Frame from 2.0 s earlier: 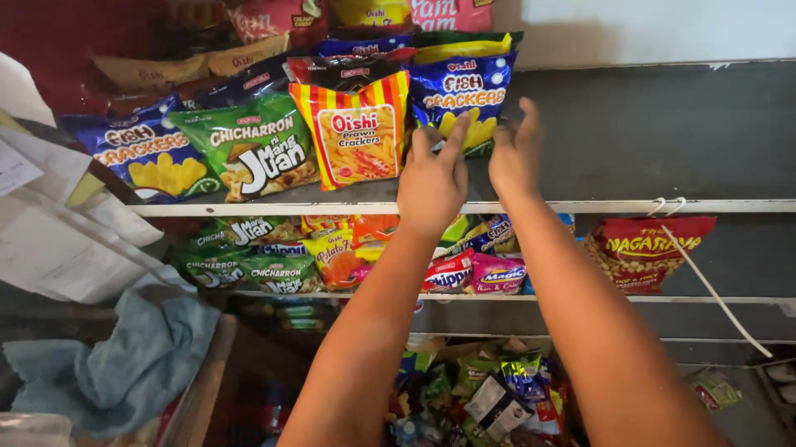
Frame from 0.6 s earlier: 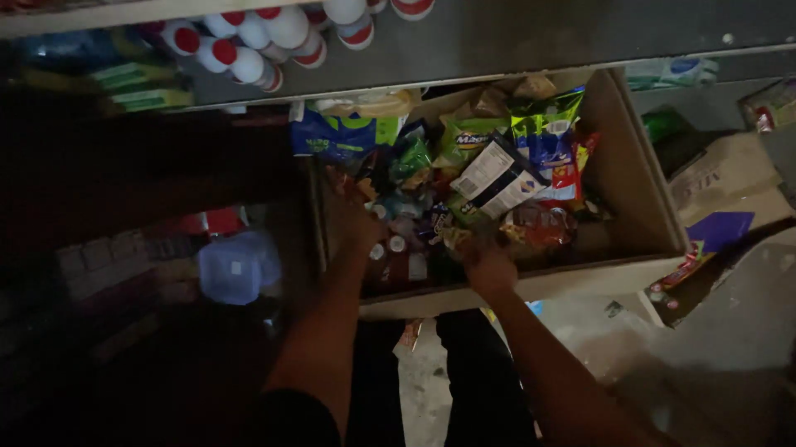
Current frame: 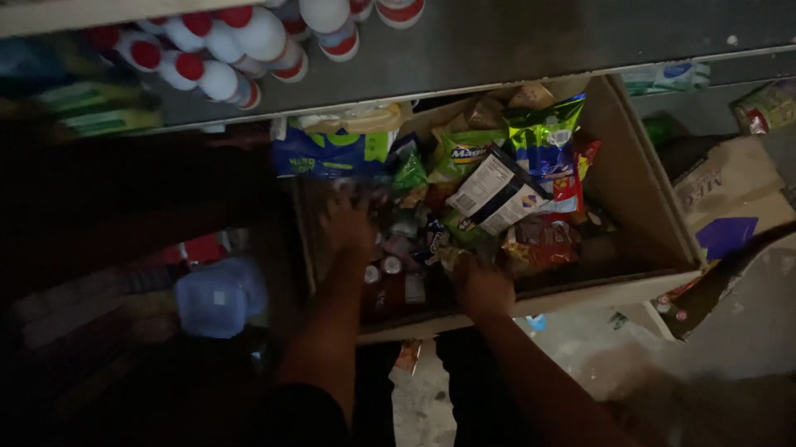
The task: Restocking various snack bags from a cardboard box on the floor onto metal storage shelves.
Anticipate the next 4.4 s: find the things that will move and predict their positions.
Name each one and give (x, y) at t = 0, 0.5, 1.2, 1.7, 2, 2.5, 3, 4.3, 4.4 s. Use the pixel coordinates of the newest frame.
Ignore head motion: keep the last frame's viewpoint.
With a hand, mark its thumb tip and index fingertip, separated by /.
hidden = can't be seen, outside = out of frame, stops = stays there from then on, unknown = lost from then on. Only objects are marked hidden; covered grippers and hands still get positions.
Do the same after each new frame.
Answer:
black Piattos chip bag: (356, 192) (439, 309) hidden hidden hidden hidden hidden hidden hidden
green Mang Juan chicharron bag: (409, 171) (409, 171) (409, 171) (409, 171) (409, 171) (409, 171) (409, 171) (396, 187) (398, 187)
left hand: (373, 217)/(363, 184) (409, 306)/(402, 302) unknown
right hand: (458, 268)/(466, 261) (456, 293)/(474, 245) unknown

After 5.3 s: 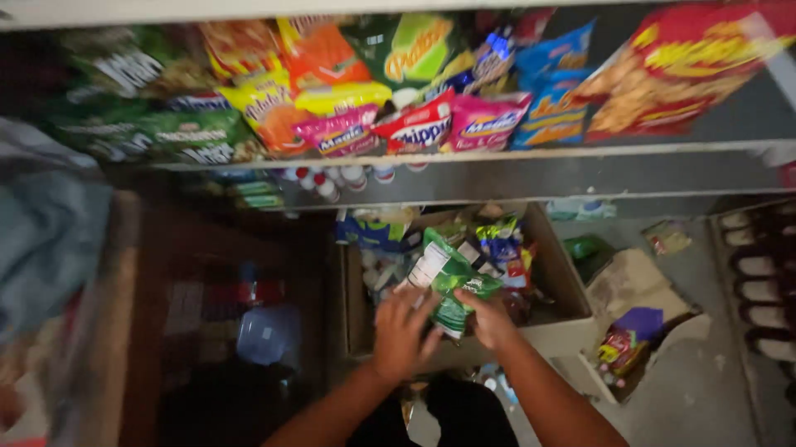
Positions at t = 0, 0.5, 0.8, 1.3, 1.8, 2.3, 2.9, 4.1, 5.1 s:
green Mang Juan chicharron bag: (450, 281) (428, 292) (358, 332) hidden hidden hidden hidden hidden hidden
blue Piattos cheese chip bag: (476, 257) (476, 257) (476, 257) (476, 257) (476, 257) (476, 257) (476, 257) (476, 257) (467, 272)
left hand: (439, 333)/(435, 296) (433, 309)/(407, 268) (334, 298)/(354, 256) outside unknown
right hand: (462, 292)/(458, 281) (505, 267)/(480, 255) (421, 288)/(420, 248) outside unknown

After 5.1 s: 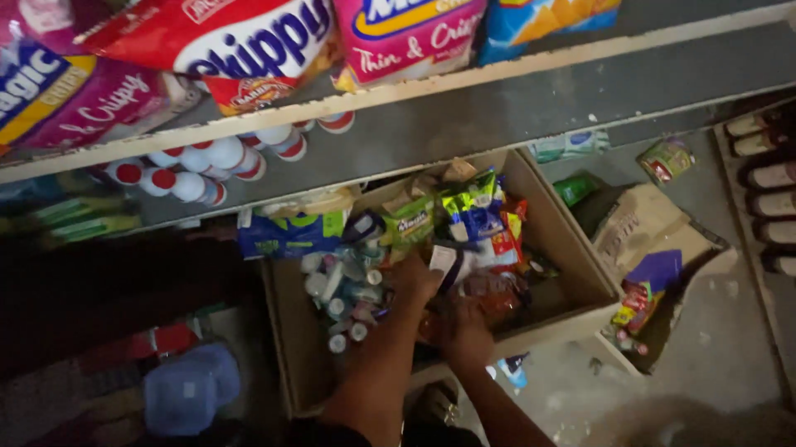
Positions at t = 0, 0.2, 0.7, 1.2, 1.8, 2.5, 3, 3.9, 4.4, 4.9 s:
blue Piattos cheese chip bag: (448, 264) (445, 293) (458, 399) hidden hidden hidden hidden hidden hidden hidden
green Magic Chips bag: (409, 223) (409, 223) (409, 223) (409, 223) (409, 223) (409, 223) (409, 223) (409, 223) (399, 243) (402, 289)
left hand: (438, 274)/(424, 254) (427, 305)/(418, 287) (421, 434)/(414, 398) unknown
right hand: (448, 324)/(459, 299) (442, 315)/(464, 294) (472, 346)/(461, 301) unknown

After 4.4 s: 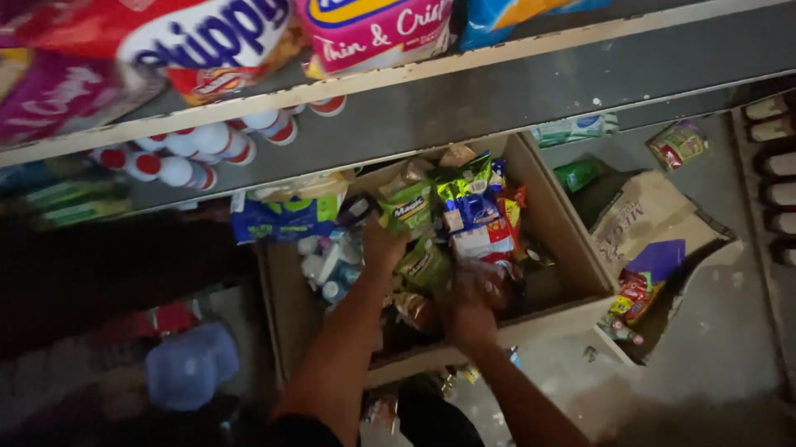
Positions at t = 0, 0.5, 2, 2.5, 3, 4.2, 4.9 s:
green Magic Chips bag: (407, 209) (410, 257) hidden hidden hidden hidden hidden
left hand: (411, 235)/(386, 213) (405, 274)/(386, 258) unknown
right hand: (443, 306)/(441, 287) (421, 307)/(440, 274) unknown

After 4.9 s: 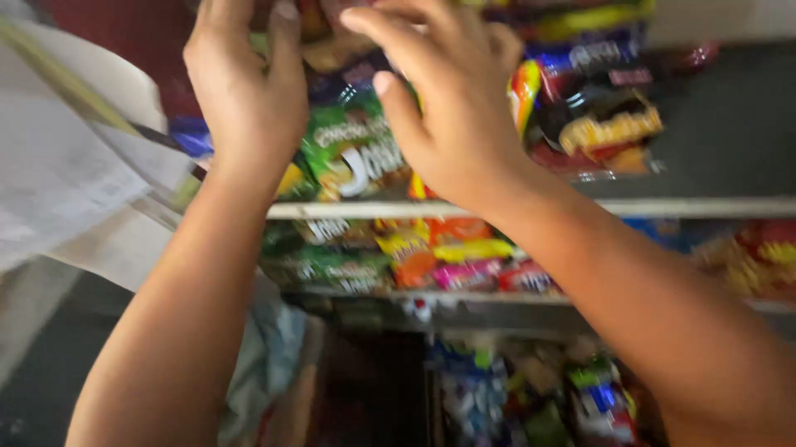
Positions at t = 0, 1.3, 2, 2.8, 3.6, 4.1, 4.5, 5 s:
blue Fish Crackers bag: (599, 391) (612, 339) (581, 411) (570, 341) (182, 7) outside outside outside
left hand: (284, 13)/(277, 5) (579, 354)/(611, 348) (568, 412)/(566, 400) (502, 286)/(474, 263) (134, 10)/outside (240, 66)/outside (255, 61)/(226, 2) (484, 172)/(503, 149)
right hand: (388, 82)/(361, 27) (567, 411)/(572, 408) (604, 412)/(598, 404) (567, 302)/(556, 275) outside outside (269, 22)/outside (513, 175)/(506, 140)

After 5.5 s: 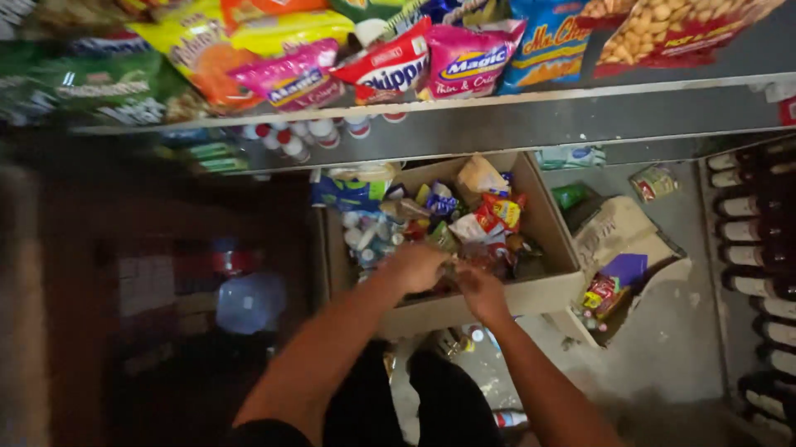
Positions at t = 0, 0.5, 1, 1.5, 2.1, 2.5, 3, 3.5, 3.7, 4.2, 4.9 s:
red and white Oishi Rinbee bag: (476, 226) (476, 226) (481, 245) (436, 251) (385, 102) hidden outside outside outside outside hidden
left hand: (442, 273)/(447, 263) (424, 253)/(422, 244) (461, 250)/(456, 240) (436, 282)/(430, 273) (116, 303)/outside unknown
right hand: (461, 280)/(461, 268) (468, 258)/(471, 256) (462, 269)/(478, 250) (439, 287)/(451, 268) (354, 204)/(366, 141) unknown

